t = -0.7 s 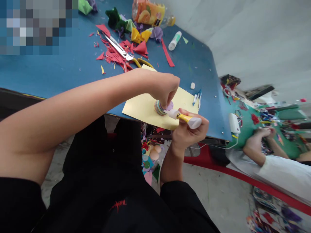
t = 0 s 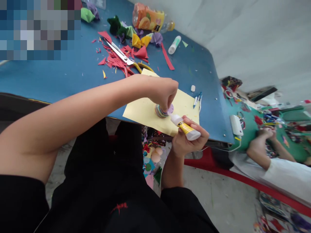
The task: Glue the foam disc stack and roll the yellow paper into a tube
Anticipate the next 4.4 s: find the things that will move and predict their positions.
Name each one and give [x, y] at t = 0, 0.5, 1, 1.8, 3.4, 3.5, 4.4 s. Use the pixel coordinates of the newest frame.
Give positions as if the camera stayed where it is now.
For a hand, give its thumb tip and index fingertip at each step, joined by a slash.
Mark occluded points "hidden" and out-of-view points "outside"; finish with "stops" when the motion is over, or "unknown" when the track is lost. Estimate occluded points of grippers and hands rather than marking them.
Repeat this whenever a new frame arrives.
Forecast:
white glue bottle with yellow label: [185, 127] [183, 131] [182, 129] [176, 130] [180, 125] [181, 126] [179, 129]
right hand: [178, 126]/[193, 125] [175, 130]/[191, 129] [176, 126]/[188, 124] [171, 130]/[182, 129] [176, 123]/[184, 121] [177, 123]/[185, 121] [176, 128]/[183, 125]

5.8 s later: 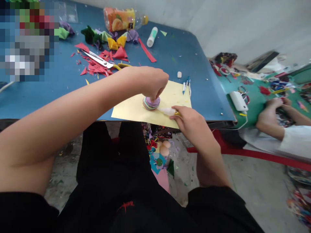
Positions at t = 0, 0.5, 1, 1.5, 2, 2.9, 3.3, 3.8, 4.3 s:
white glue bottle with yellow label: [174, 113] [176, 106] [176, 106] [176, 104] [171, 100] [177, 104] [176, 102] [177, 101] [173, 98]
right hand: [172, 116]/[170, 109] [181, 109]/[175, 108] [180, 108]/[176, 108] [175, 105]/[173, 101] [171, 103]/[172, 98] [178, 106]/[174, 104] [179, 100]/[172, 101] [179, 100]/[174, 99] [181, 95]/[173, 102]

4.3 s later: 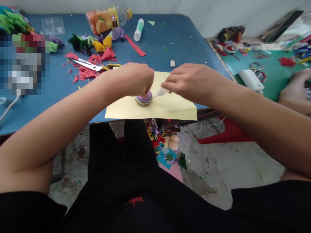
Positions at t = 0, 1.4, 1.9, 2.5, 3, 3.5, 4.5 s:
white glue bottle with yellow label: [164, 90] [156, 93] [156, 89] [157, 88] [157, 91] [156, 90] [154, 94]
right hand: [171, 85]/[166, 94] [150, 89]/[155, 91] [150, 87]/[162, 91] [152, 85]/[155, 88] [154, 90]/[154, 90] [151, 85]/[154, 90] [148, 92]/[160, 92]

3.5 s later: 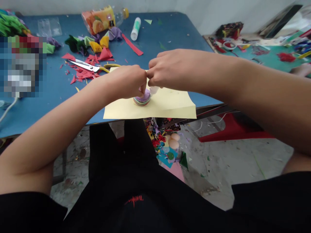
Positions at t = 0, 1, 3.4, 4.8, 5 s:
white glue bottle with yellow label: [154, 89] [152, 93] [162, 95] [162, 90] [162, 89]
right hand: [148, 84]/[152, 90] [146, 91]/[158, 92] [162, 95]/[160, 91] unknown

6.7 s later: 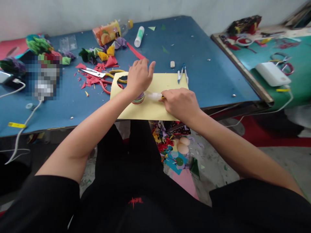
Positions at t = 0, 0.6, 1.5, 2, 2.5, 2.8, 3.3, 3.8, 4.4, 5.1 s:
white glue bottle with yellow label: [159, 97] [159, 98] [155, 101] [155, 101] [153, 106] [154, 105] [156, 103] [158, 102] [155, 104] [156, 105]
right hand: [163, 97]/[164, 98] [160, 102]/[162, 101] [155, 105]/[160, 103] [155, 105]/[160, 104] [153, 108]/[159, 108] [154, 105]/[161, 107] unknown

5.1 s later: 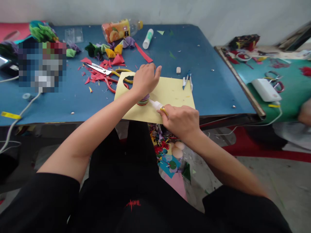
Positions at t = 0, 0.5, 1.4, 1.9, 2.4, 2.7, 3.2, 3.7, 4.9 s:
white glue bottle with yellow label: [160, 108] [163, 105] [163, 106] [166, 102] [167, 104] [163, 106] [162, 107] [161, 105] [160, 111]
left hand: [160, 65]/[156, 72] [161, 65]/[157, 72] [160, 65]/[156, 75] [160, 65]/[156, 75] [165, 59]/[158, 67] [162, 59]/[157, 64] [159, 59]/[157, 62] [159, 58]/[157, 63] [159, 62]/[159, 63]
right hand: [161, 110]/[166, 113] [161, 108]/[165, 107] [170, 107]/[162, 100] [167, 104]/[165, 100] [164, 106]/[166, 103] [158, 106]/[161, 105] [157, 107]/[161, 105] [158, 106]/[162, 106] [155, 112]/[159, 114]

